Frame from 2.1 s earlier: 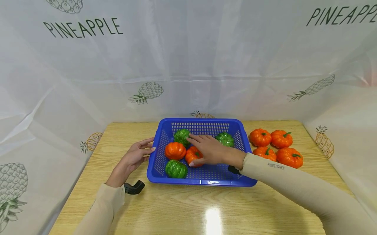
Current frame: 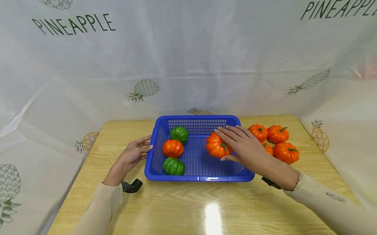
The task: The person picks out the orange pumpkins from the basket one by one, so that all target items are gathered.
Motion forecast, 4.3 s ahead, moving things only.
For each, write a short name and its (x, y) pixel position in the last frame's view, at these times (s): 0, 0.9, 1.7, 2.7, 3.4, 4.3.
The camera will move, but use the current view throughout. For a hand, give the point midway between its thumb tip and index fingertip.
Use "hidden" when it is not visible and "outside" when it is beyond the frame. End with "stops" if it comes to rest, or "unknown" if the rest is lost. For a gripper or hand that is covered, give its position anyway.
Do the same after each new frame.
orange pumpkin: (219, 145) (255, 145) (274, 156) (268, 169) stops
right hand: (219, 146) (257, 148) (275, 160) (267, 173) (266, 170) (228, 146)

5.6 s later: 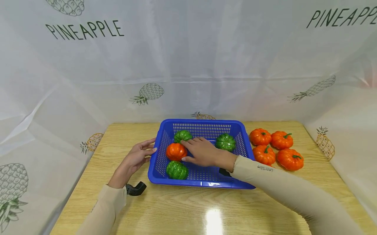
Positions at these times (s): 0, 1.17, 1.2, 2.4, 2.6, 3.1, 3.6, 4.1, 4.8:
orange pumpkin: (176, 151) (175, 151) (175, 151) (174, 153) (173, 152) (180, 145) (198, 146) (221, 147) (250, 147)
right hand: (182, 152) (177, 152) (177, 152) (172, 151) (172, 151) (180, 147) (202, 148) (226, 150) (259, 152)

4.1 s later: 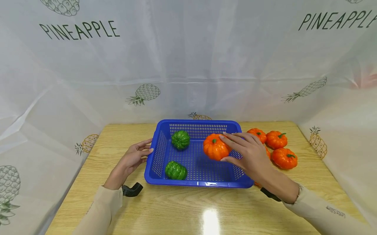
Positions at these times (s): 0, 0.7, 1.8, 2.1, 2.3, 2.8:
orange pumpkin: (217, 147) (245, 147) (283, 155) (289, 162) (291, 164) (290, 171)
right hand: (222, 149) (254, 151) (296, 162) (301, 167) (303, 170) (301, 178)

